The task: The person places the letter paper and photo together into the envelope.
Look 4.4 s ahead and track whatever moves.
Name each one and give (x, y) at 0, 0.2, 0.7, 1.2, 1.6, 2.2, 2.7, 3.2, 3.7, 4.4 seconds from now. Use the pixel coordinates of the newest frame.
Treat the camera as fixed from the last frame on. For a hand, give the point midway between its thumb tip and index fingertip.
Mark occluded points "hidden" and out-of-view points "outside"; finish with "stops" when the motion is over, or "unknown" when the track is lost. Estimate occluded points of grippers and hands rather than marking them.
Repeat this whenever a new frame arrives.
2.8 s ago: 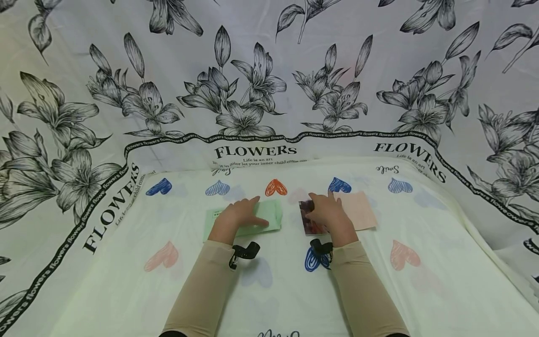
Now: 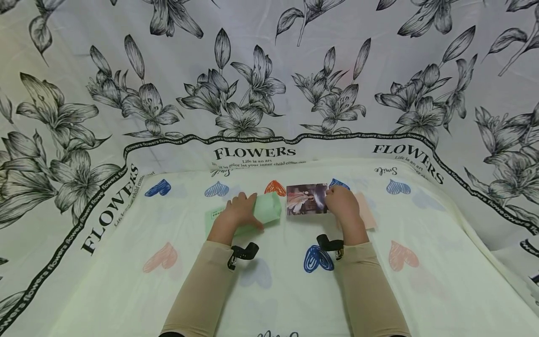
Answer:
dark purple photo: (307, 199) (308, 199) (305, 198) (302, 194) (301, 197) (302, 200) (300, 201) (299, 200) stops
right hand: (325, 197) (328, 199) (322, 197) (318, 190) (317, 192) (316, 192) (315, 195) (314, 189) (312, 191) (309, 199)

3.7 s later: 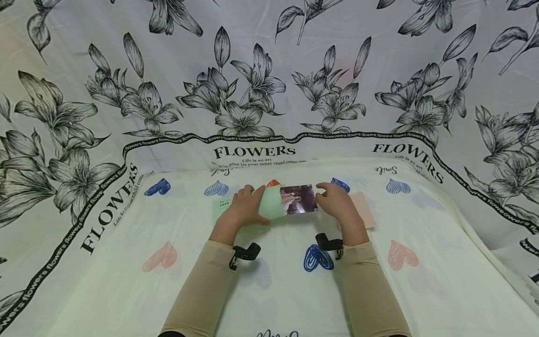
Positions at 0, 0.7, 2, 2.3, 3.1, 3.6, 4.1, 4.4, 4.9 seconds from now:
right hand: (312, 190) (308, 198) (311, 198) (308, 198) (311, 197) (304, 198) (305, 198) (301, 200) (308, 198)

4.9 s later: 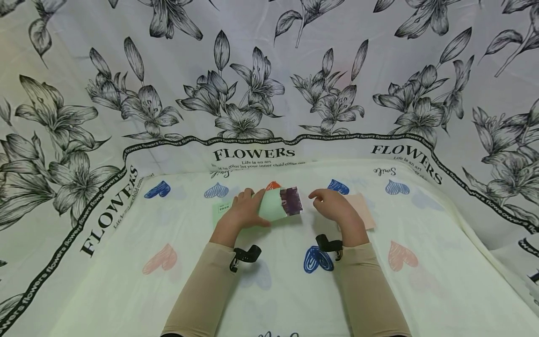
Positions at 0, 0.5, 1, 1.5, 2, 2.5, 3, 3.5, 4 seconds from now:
right hand: (307, 199) (301, 202) (304, 200) (302, 201) (302, 202) (304, 201) (297, 205) (306, 201) (294, 203)

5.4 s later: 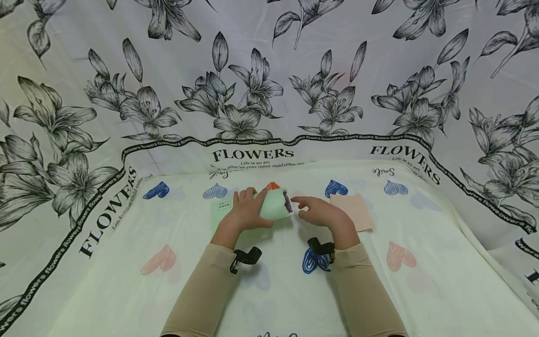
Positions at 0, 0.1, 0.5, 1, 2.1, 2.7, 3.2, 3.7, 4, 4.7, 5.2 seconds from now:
right hand: (290, 207) (289, 207) (289, 207) (290, 206) (286, 208) (294, 205) (325, 194) (343, 196) (345, 200) (343, 202) (347, 208)

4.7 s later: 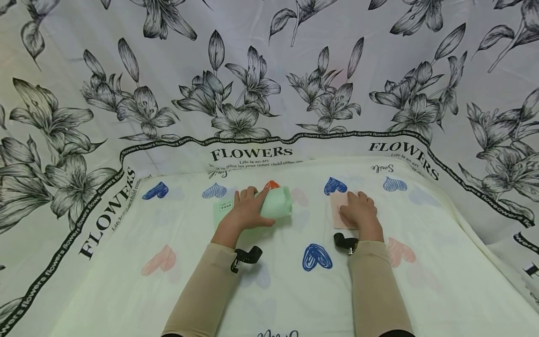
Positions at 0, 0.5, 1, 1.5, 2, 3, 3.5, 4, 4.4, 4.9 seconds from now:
pink letter paper: (344, 211) (341, 213) (340, 215) (333, 192) (320, 188) (309, 193) (304, 198) stops
right hand: (342, 200) (346, 205) (354, 205) (349, 192) (337, 190) (326, 195) (325, 200) (326, 200) (323, 200) (322, 192)

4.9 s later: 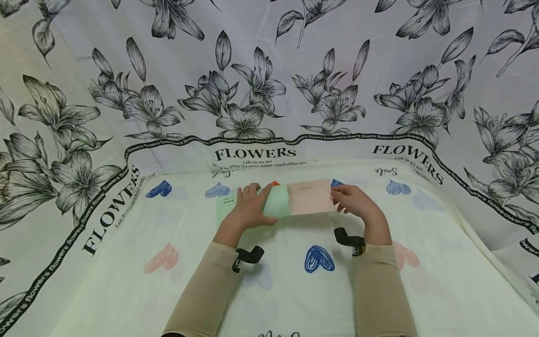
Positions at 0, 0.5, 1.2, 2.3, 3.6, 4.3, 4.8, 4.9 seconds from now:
pink letter paper: (311, 197) (307, 194) (306, 195) (305, 194) (301, 194) stops
right hand: (325, 193) (327, 190) (324, 192) (321, 195) (313, 198) stops

